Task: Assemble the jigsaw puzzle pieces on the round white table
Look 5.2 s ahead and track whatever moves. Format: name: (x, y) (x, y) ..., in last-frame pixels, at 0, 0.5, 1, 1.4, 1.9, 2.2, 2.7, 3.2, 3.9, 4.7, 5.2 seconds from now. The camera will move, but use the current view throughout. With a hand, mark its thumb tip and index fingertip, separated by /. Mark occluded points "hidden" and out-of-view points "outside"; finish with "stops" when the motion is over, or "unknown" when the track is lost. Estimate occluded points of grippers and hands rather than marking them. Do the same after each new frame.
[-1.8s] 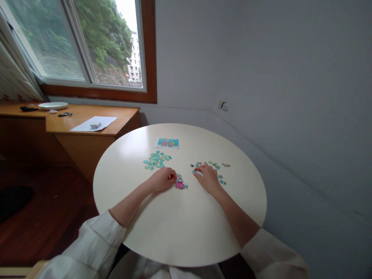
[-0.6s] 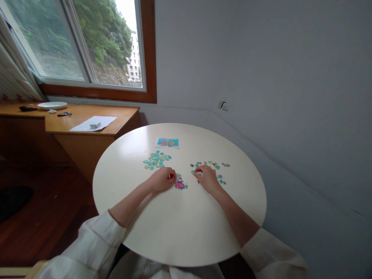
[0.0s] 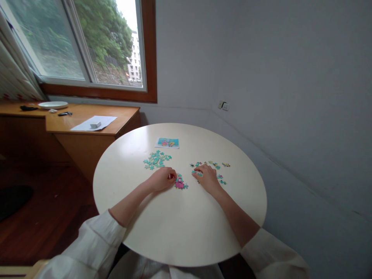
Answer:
small teal jigsaw piece: (194, 172) (193, 172) (193, 174) (193, 174) (193, 174) (194, 174) (193, 172) (191, 172) (184, 177) (181, 177) (181, 178)
right hand: (194, 173)/(194, 171) (194, 174)/(193, 172) (196, 171)/(193, 171) (196, 174)/(194, 172) (196, 175)/(195, 172) (196, 174)/(195, 173) (195, 172)/(194, 171) (193, 171)/(192, 171) (188, 176)/(186, 177) (185, 177)/(182, 177) (185, 178)/(182, 177)

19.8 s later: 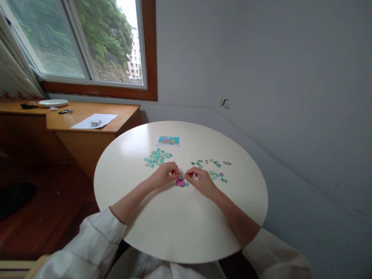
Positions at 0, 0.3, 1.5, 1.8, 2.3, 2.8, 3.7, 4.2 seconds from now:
small teal jigsaw piece: (182, 176) (182, 176) (183, 176) (183, 176) (181, 174) (178, 169) (177, 173) (177, 173)
left hand: (179, 175)/(178, 178) (178, 175)/(177, 177) (179, 175)/(179, 178) (179, 175)/(179, 178) (180, 173)/(180, 176) (177, 167)/(176, 170) (176, 171)/(176, 173) (176, 172)/(176, 174)

